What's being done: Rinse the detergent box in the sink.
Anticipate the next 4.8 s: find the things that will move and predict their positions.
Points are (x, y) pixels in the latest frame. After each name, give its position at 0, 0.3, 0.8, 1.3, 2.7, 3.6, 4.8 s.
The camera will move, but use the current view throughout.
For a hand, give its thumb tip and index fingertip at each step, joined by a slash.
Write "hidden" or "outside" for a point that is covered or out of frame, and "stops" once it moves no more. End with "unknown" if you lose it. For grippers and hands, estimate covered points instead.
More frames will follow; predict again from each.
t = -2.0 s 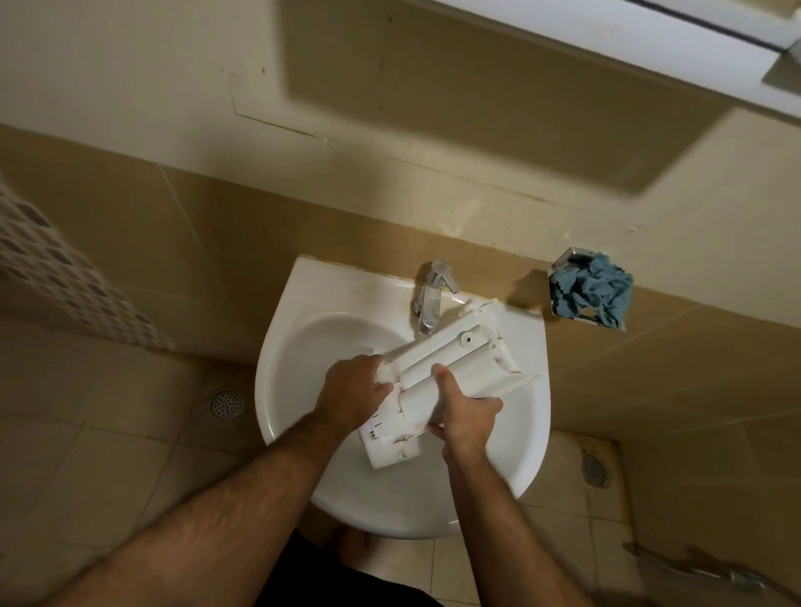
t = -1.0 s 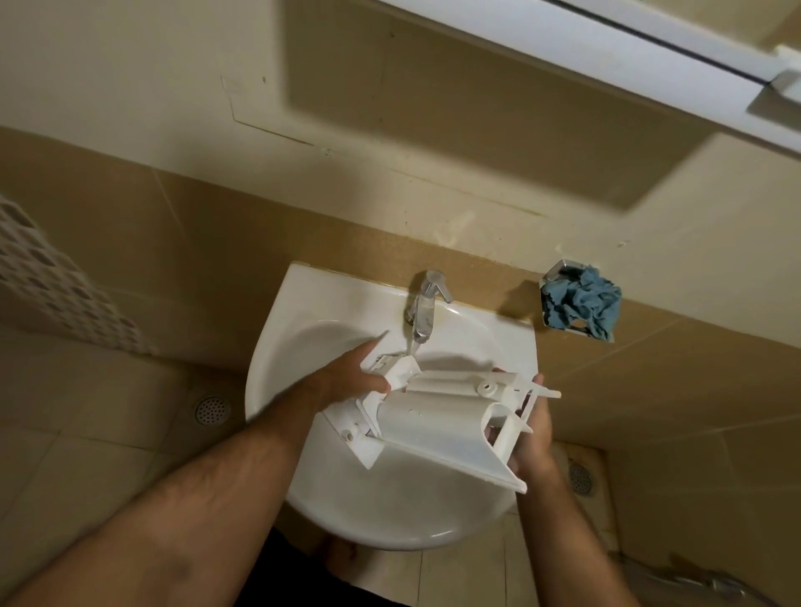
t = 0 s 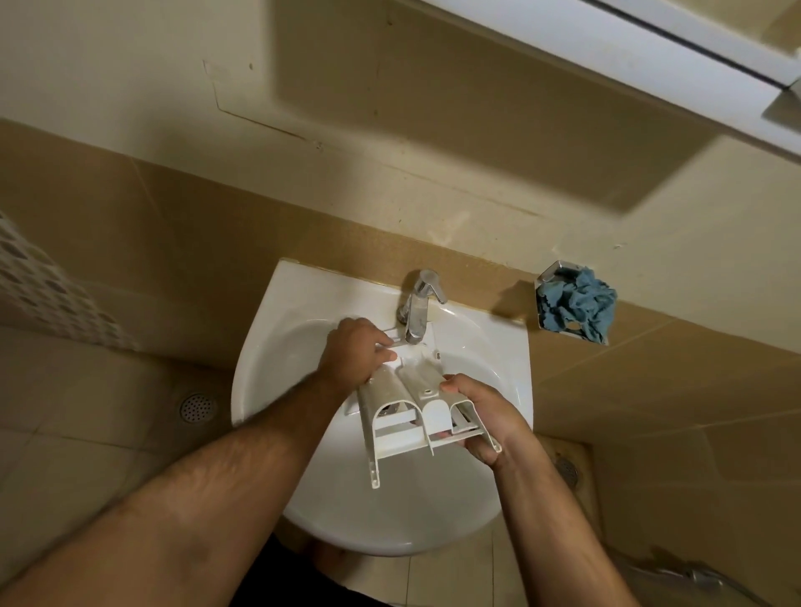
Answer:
white plastic detergent drawer: (417, 400) (407, 397) (430, 382) (433, 403) (395, 405) (394, 380) (395, 381)
left hand: (396, 354)/(390, 343) (383, 346)/(390, 332) (381, 346)/(382, 353) (403, 348)/(405, 361) (343, 341)/(354, 395) (314, 347)/(333, 381) (350, 386)/(344, 367)
right hand: (441, 390)/(430, 388) (431, 391)/(417, 386) (467, 388)/(457, 384) (464, 405)/(462, 404) (398, 428)/(395, 362) (455, 438)/(399, 396) (414, 315)/(416, 318)

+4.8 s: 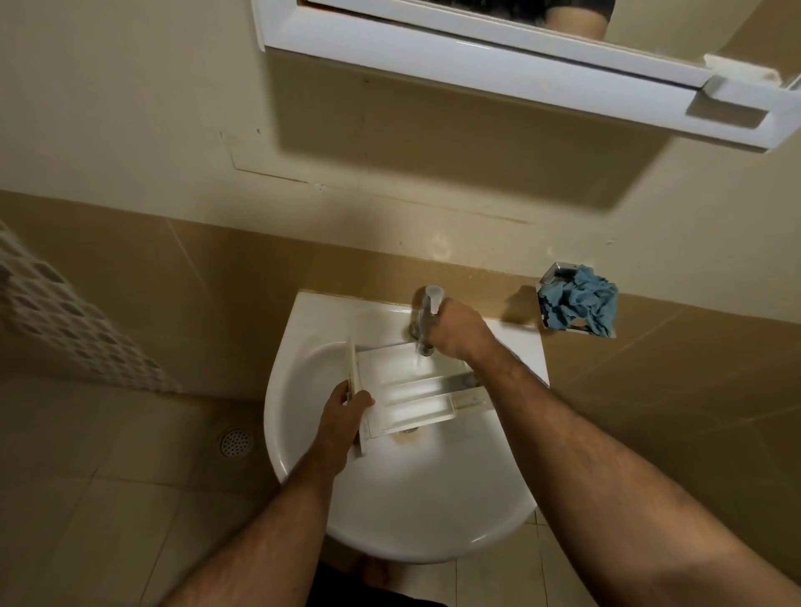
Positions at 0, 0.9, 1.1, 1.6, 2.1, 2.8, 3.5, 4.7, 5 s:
white plastic detergent drawer: (413, 392) (389, 402) (376, 412) (382, 362) (410, 322) (438, 238) (488, 165) (482, 246) (487, 245)
left hand: (370, 399)/(364, 383) (331, 420)/(326, 418) (306, 424)/(309, 415) (300, 358)/(316, 337) (345, 308)/(336, 269) (429, 322)/(427, 326) (452, 270)/(456, 278) (448, 330)/(455, 330) (457, 326)/(463, 327)
right hand: (422, 326)/(425, 330) (447, 365)/(455, 355) (436, 376)/(444, 362) (441, 334)/(428, 293) (453, 302)/(435, 293) (545, 276)/(514, 242) (610, 251)/(590, 187) (604, 324)/(585, 255) (617, 326)/(585, 261)

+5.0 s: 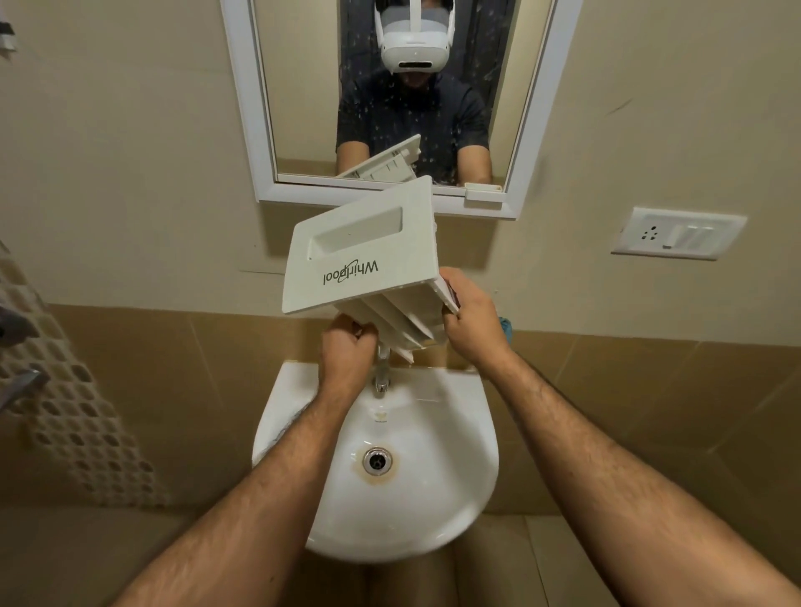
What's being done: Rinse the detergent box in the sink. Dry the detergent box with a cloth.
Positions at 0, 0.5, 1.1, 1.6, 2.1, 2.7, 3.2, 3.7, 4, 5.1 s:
white plastic detergent drawer: (376, 275) (377, 282) (355, 375) (365, 380) (387, 384) (374, 387) (220, 481) hidden hidden hidden
blue cloth: (504, 328) (504, 328) (504, 328) (504, 328) (475, 328) (476, 328) (327, 367) hidden hidden hidden
left hand: (371, 327)/(374, 326) (370, 339)/(369, 353) (331, 380)/(339, 370) (335, 348)/(338, 362) (357, 359)/(355, 368) (341, 368)/(347, 380) (145, 493)/(173, 488) unknown
right hand: (451, 308)/(427, 277) (452, 313)/(428, 287) (390, 370)/(386, 363) (399, 347)/(402, 359) (452, 339)/(479, 317) (487, 328)/(482, 317) (328, 357)/(319, 344) unknown

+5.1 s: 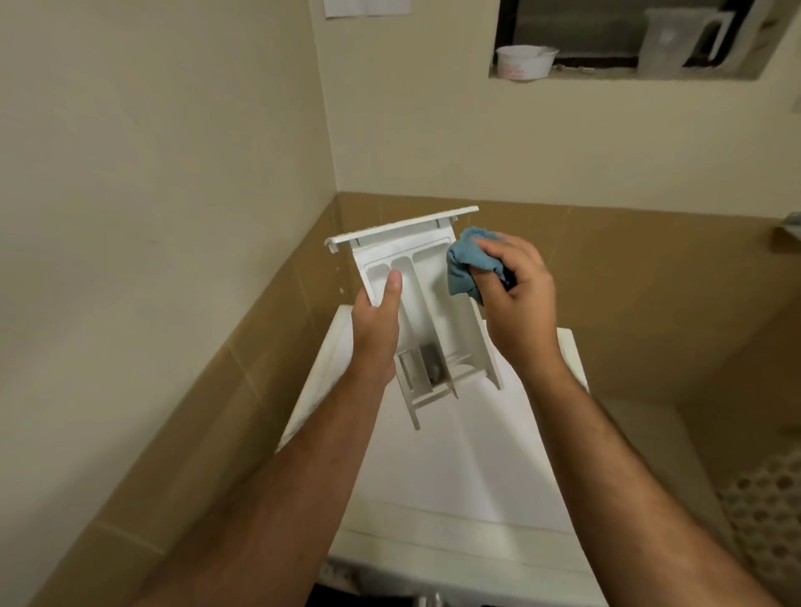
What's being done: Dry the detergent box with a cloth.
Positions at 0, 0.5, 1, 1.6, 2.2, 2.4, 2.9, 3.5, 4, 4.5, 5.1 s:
white plastic detergent drawer: (422, 313) (395, 308) (398, 306) (420, 314) (404, 300) (404, 302) (396, 310) (409, 323) (410, 315) (393, 323) (404, 327)
blue cloth: (474, 262) (382, 197) (361, 211) (357, 212) (426, 216) (407, 211) (409, 223) (458, 239) (430, 248) (357, 247) (364, 234)
left hand: (396, 272)/(391, 272) (379, 252)/(380, 255) (393, 271)/(389, 260) (410, 273)/(412, 269) (394, 273)/(392, 263) (392, 277)/(390, 271) (384, 284)/(383, 275) (399, 295)/(398, 287) (365, 252)/(378, 280) (348, 246)/(389, 265) (363, 246)/(400, 282)
right hand: (478, 267)/(474, 244) (401, 215)/(388, 188) (372, 225)/(368, 199) (368, 225)/(359, 202) (436, 224)/(434, 205) (422, 220)/(416, 199) (424, 230)/(419, 208) (477, 254)/(477, 212) (450, 255)/(460, 241) (358, 254)/(356, 239) (380, 251)/(378, 233)

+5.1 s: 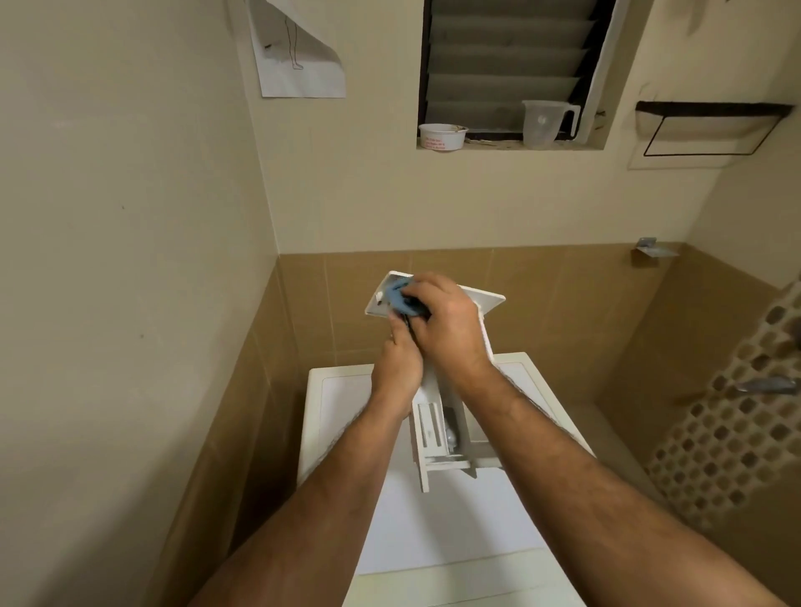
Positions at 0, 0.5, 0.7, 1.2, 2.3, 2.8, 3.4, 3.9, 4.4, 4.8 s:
white plastic detergent drawer: (443, 378) (448, 373) (434, 361) (426, 355) (431, 353) (437, 358) (430, 361) (447, 361) (461, 363) (449, 368)
blue cloth: (403, 298) (403, 301) (439, 299) (495, 309) (483, 286) (421, 295) (408, 363) (412, 351) (453, 404) (474, 465)
left hand: (394, 308)/(425, 336) (396, 315)/(411, 334) (378, 306)/(385, 329) (371, 309)/(374, 330) (384, 310)/(398, 320) (392, 310)/(402, 310) (372, 318)/(422, 329) (396, 324)/(429, 332) (421, 328)/(460, 351) (407, 344)/(436, 346)
right hand: (412, 311)/(407, 295) (415, 309)/(406, 304) (454, 299)/(441, 290) (502, 302)/(497, 290) (492, 280)/(484, 263) (432, 305)/(420, 284) (418, 361)/(398, 362) (419, 358)/(405, 332) (444, 415)/(444, 394) (464, 471)/(459, 451)

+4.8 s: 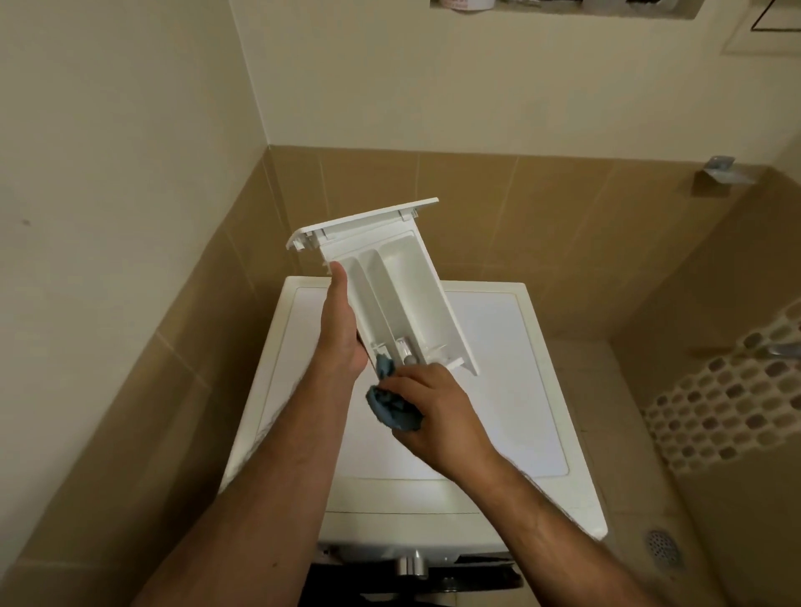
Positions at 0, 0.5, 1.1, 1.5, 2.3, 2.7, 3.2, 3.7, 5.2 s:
white plastic detergent drawer: (389, 295) (371, 301) (365, 303) (365, 298) (347, 303) (360, 314) (346, 316) (350, 319) (346, 311)
blue cloth: (393, 402) (354, 309) (338, 334) (344, 373) (336, 391) (347, 288) (345, 324) (347, 351) (383, 314)
left hand: (340, 262)/(379, 268) (322, 259)/(385, 274) (327, 266)/(360, 300) (308, 249)/(342, 263) (282, 254)/(322, 262) (309, 258)/(339, 261) (308, 268)/(324, 276) (312, 276)/(341, 295) (283, 260)/(313, 277)
right hand: (382, 407)/(380, 386) (365, 289)/(370, 261) (331, 306)/(331, 279) (333, 348)/(334, 331) (336, 386)/(329, 364) (353, 294)/(349, 250) (344, 307)/(345, 289) (338, 322)/(342, 305) (392, 308)/(385, 274)

